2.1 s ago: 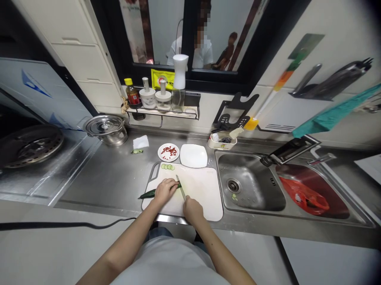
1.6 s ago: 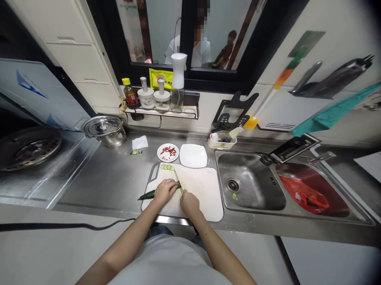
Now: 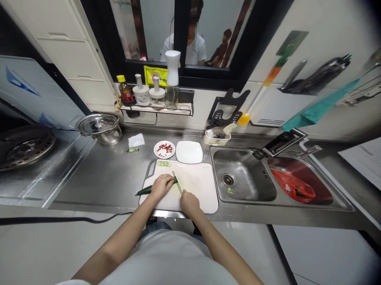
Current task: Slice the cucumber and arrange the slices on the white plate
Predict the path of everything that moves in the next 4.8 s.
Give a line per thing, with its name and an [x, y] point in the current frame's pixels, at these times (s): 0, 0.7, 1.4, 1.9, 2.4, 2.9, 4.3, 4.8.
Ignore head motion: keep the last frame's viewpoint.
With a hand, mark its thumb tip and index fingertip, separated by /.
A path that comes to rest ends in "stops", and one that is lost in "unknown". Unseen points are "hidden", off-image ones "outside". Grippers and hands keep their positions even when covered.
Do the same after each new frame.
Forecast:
kitchen knife with black handle: [179, 187] [183, 197] [193, 191] stops
cucumber slice: hidden hidden hidden [183, 181] [180, 176] [171, 165] stops
left hand: [173, 180]/[175, 180] [173, 180]/[175, 178] [170, 173]/[171, 171] [183, 183]/[182, 179] [178, 175]/[179, 175] [169, 164]/[170, 163] [169, 164]/[169, 165] [167, 168]/[167, 166]
right hand: [185, 196]/[183, 195] [191, 210]/[188, 208] [202, 200]/[199, 195] [203, 198]/[200, 188] [205, 201]/[202, 190] stops

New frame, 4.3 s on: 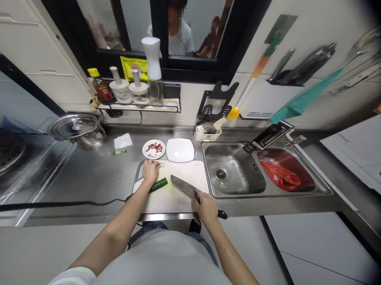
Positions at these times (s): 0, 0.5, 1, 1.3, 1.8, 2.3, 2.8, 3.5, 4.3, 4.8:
kitchen knife with black handle: [189, 190] [187, 190] [183, 184] [176, 182] [170, 181] [169, 181] [169, 180] [170, 184] stops
left hand: [159, 165]/[160, 165] [157, 169]/[157, 167] [158, 181]/[158, 180] [163, 182]/[163, 181] stops
right hand: [198, 199]/[196, 190] [196, 199]/[194, 190] [190, 194]/[188, 194] [180, 192]/[181, 194] [175, 191]/[176, 193] [175, 191]/[175, 191] [174, 190]/[174, 191] [177, 196]/[175, 196] [176, 194]/[174, 193] [177, 197]/[175, 196]

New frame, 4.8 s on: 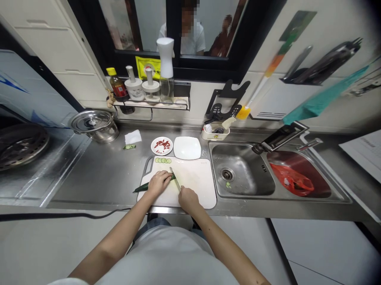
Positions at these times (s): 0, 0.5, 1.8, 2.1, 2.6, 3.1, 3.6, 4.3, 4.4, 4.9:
kitchen knife with black handle: [177, 182] [176, 181] [175, 180] [176, 181] [175, 179] [176, 183] [175, 179] [176, 183] [177, 184] [183, 192]
right hand: [183, 192]/[181, 191] [182, 191]/[181, 190] [181, 189]/[179, 188] [182, 191]/[180, 191] [181, 189]/[179, 189] [183, 194]/[181, 193] [182, 190]/[179, 189] [183, 193]/[181, 192] [184, 196]/[182, 194] [190, 200]/[188, 201]

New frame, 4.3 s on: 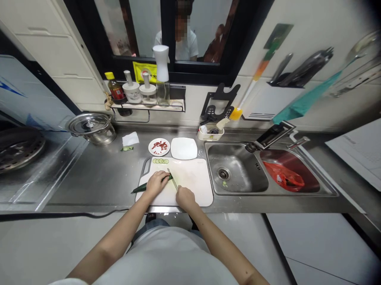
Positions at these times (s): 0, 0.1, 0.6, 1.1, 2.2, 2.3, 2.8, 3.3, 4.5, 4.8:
kitchen knife with black handle: [174, 182] [175, 183] [181, 190] [186, 180] [190, 183] [190, 183] [190, 183] [190, 184] [184, 180] [180, 175]
cucumber slice: hidden hidden hidden [177, 175] [168, 162] stops
left hand: [168, 177]/[170, 176] [168, 177]/[170, 175] [167, 177]/[169, 174] [168, 163]/[169, 162] [165, 162]/[167, 161] [165, 161]/[167, 160] [165, 160]/[167, 159] [166, 160]/[168, 162] [162, 174]/[163, 174] [165, 175]/[165, 175]
right hand: [181, 192]/[178, 191] [182, 194]/[179, 193] [187, 198]/[185, 199] [198, 185]/[194, 176] [202, 190]/[198, 182] [203, 190]/[199, 182] [202, 191]/[198, 182] [202, 191]/[198, 183] [192, 186]/[189, 183] [183, 183]/[183, 187]

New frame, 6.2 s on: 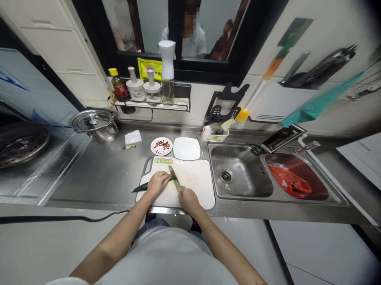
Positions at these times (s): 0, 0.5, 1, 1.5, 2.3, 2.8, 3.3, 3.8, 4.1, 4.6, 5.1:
right hand: [182, 192]/[181, 192] [186, 197]/[183, 197] [182, 192]/[179, 191] [183, 194]/[181, 194] [182, 192]/[179, 192] [180, 189]/[177, 189] [181, 191]/[179, 191] [180, 190]/[179, 189] [177, 184]/[176, 183] [183, 196]/[181, 195] [178, 186]/[176, 185]

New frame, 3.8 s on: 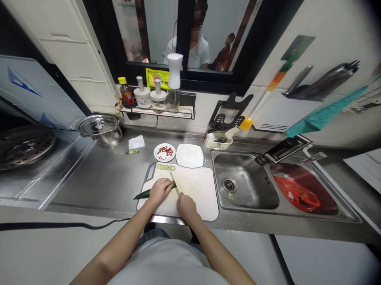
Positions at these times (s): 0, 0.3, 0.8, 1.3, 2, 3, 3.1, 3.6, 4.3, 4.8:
kitchen knife with black handle: [176, 187] [174, 182] [178, 193] [175, 184] [178, 191] [192, 192] [192, 192] [194, 198] stops
cucumber slice: hidden hidden hidden hidden hidden [184, 183] [184, 184] [183, 182] [175, 170] [176, 169]
left hand: [172, 184]/[174, 183] [172, 185]/[174, 184] [172, 184]/[174, 184] [172, 185]/[174, 184] [172, 185]/[174, 184] [176, 176]/[176, 173] [180, 181]/[179, 176] [181, 182]/[181, 181] [172, 169]/[173, 168] [173, 168]/[174, 169]
right hand: [182, 198]/[180, 198] [179, 193]/[178, 191] [185, 206]/[183, 205] [180, 194]/[178, 193] [185, 204]/[182, 202] [204, 198]/[200, 188] [203, 198]/[200, 188] [203, 207]/[201, 195] stops

